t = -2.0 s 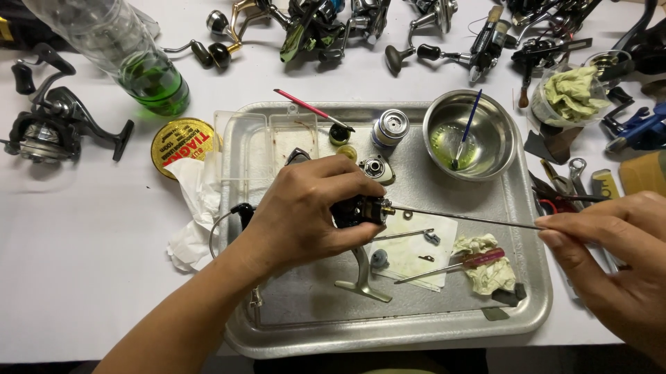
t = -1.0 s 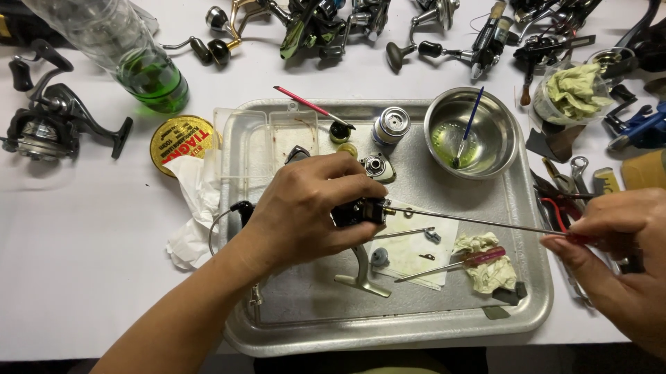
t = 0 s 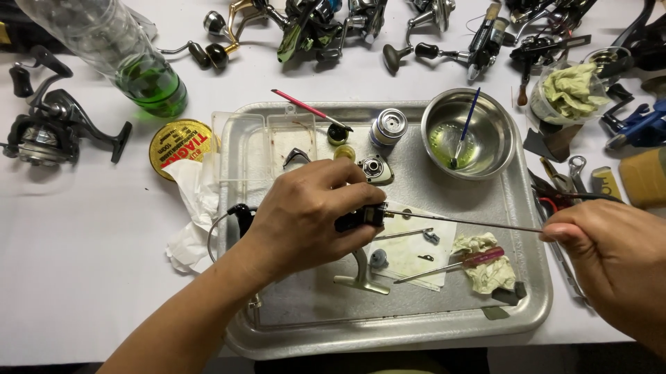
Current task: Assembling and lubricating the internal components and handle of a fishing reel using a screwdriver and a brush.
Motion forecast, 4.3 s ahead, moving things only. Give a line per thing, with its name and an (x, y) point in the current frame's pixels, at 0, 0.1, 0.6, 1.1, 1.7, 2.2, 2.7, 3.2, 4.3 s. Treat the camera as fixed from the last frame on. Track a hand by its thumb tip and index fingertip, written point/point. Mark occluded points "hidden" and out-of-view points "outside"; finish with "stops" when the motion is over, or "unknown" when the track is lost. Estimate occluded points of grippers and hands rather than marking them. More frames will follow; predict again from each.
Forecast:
black fishing reel body with silver foot: (358, 217) (357, 216) (356, 217) (359, 207) (362, 211) (361, 212) (361, 212) (359, 208) (343, 177)
long screwdriver with red handle: (508, 226) (508, 223) (507, 224) (521, 218) (517, 223) (516, 227) (515, 229) (512, 232) (452, 263)
left hand: (375, 222)/(378, 195) (374, 222)/(377, 194) (373, 223)/(377, 195) (376, 217)/(382, 190) (387, 224)/(386, 196) (387, 226)/(385, 196) (386, 225)/(386, 197) (378, 216)/(383, 189) (372, 182)/(357, 152)
right hand: (557, 228)/(545, 230) (551, 234)/(547, 221) (544, 233)/(534, 217) (574, 233)/(564, 215) (567, 233)/(563, 216) (566, 242)/(563, 218) (561, 250)/(567, 218) (547, 255)/(566, 235) (503, 273)/(494, 260)

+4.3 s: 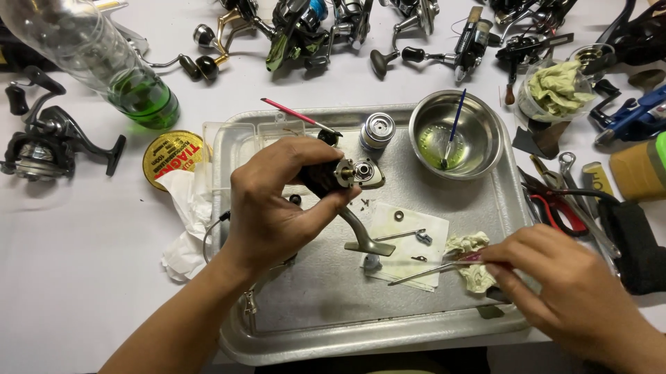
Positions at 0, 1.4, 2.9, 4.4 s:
black fishing reel body with silver foot: (327, 182) (385, 183) (398, 213) (395, 217)
long screwdriver with red handle: (442, 263) (428, 286) stops
left hand: (356, 186)/(339, 157) (365, 155)/(369, 149) (382, 204)/(373, 191) (383, 208)/(377, 195)
right hand: (492, 271)/(483, 258) (448, 152)/(437, 164) (455, 176)/(453, 161) (453, 185)/(468, 160)

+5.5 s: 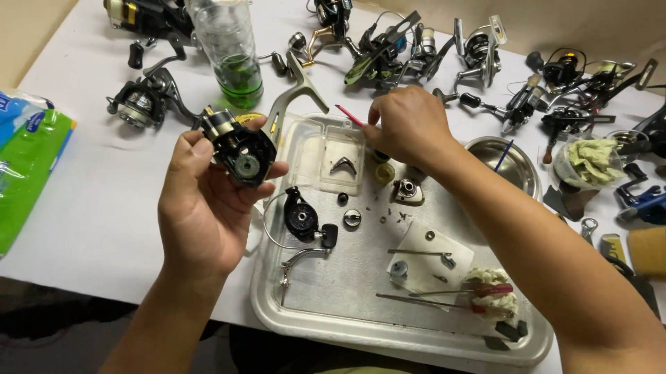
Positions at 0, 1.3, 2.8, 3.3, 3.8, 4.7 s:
black fishing reel body with silver foot: (246, 154) (271, 175) (308, 180) (390, 210) (430, 235) (432, 251)
pink-handled brush: (359, 123) (386, 92) (416, 133) (623, 141) (572, 233) (514, 261)
left hand: (207, 145)/(221, 139) (237, 163)/(239, 157) (283, 169)/(283, 166) (371, 187)/(370, 197) (419, 209)/(412, 219) (427, 226)/(418, 232)
right hand: (365, 127)/(375, 126) (394, 114)/(386, 103) (402, 140)/(408, 138) (642, 146)/(637, 156) (548, 238)/(562, 234) (479, 258)/(497, 255)

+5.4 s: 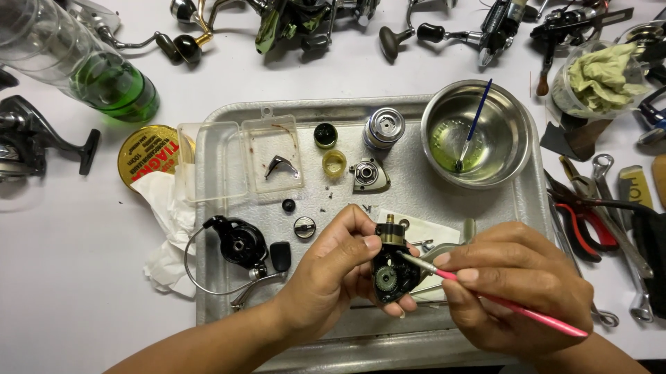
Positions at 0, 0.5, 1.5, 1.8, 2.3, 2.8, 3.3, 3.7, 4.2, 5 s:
black fishing reel body with silver foot: (392, 270) (394, 271) (396, 269) (401, 275) (398, 297) stops
pink-handled brush: (487, 295) (489, 295) (489, 306) (537, 251) (490, 217) (470, 225) (469, 220) (469, 218) (477, 174) (363, 124)
left hand: (380, 239)/(371, 242) (382, 243)/(372, 241) (384, 243)/(374, 244) (389, 247)/(382, 247) (395, 257)/(394, 263) (400, 258)/(396, 268) (398, 258)/(391, 266) (398, 256)/(393, 265) (401, 259)/(393, 266) (402, 260)/(392, 267)
right hand: (443, 278)/(469, 274) (451, 279)/(477, 273) (447, 284)/(474, 285) (514, 244)/(518, 238) (470, 233)/(467, 218) (429, 252)/(451, 234) (429, 256)/(458, 227) (430, 255)/(456, 224) (453, 175)/(466, 164) (344, 132)/(342, 126)

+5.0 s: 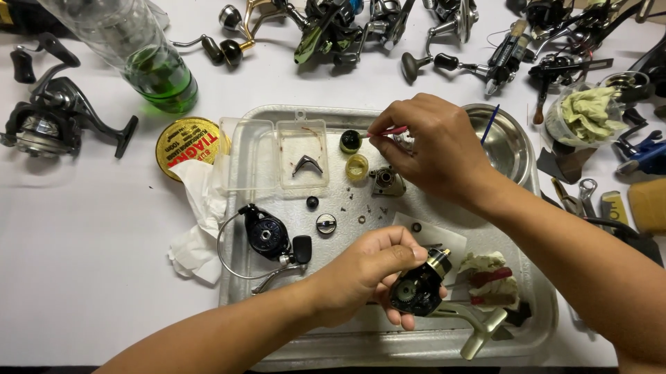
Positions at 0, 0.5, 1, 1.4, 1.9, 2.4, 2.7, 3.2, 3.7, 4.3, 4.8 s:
black fishing reel body with silver foot: (418, 286) (419, 287) (418, 285) (412, 271) (407, 263) (406, 261) (405, 261) (407, 263) (408, 264) (414, 275) (415, 279)
pink-handled brush: (393, 131) (392, 115) (398, 99) (495, 105) (535, 282) (496, 283) (503, 287) (495, 287) (496, 286) (502, 229) (483, 214)
left hand: (426, 253)/(414, 260) (426, 252)/(414, 259) (426, 251)/(416, 258) (412, 242)/(404, 246) (405, 231)/(396, 241) (404, 229)/(394, 239) (403, 231)/(396, 239) (405, 231)/(395, 240) (405, 235)/(398, 241) (419, 241)/(410, 248) (422, 242)/(409, 254)
right hand: (375, 138)/(375, 132) (373, 124)/(378, 121) (382, 100)/(391, 97) (484, 105)/(496, 103) (499, 277)/(527, 270) (460, 268)/(478, 270) (464, 269)/(488, 272) (460, 269)/(482, 273) (461, 271)/(482, 275) (490, 240)/(482, 228) (450, 243)/(471, 219)

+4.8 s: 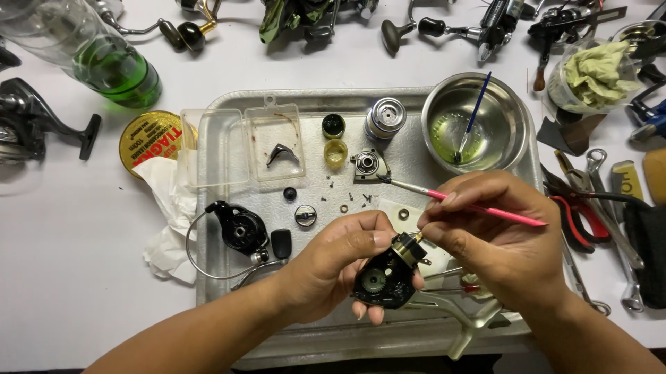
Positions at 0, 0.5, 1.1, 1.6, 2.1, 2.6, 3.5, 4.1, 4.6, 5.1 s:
pink-handled brush: (461, 203) (456, 200) (456, 199) (481, 171) (362, 100) (355, 94) (530, 196) (473, 282) (474, 286) (467, 286)
right hand: (426, 236)/(447, 208) (424, 234)/(446, 208) (426, 241)/(450, 209) (476, 188)/(465, 169) (346, 113)/(343, 107) (338, 105)/(340, 97) (512, 202)/(512, 191) (429, 274)/(434, 267) (427, 270)/(436, 271) (423, 269)/(427, 271)

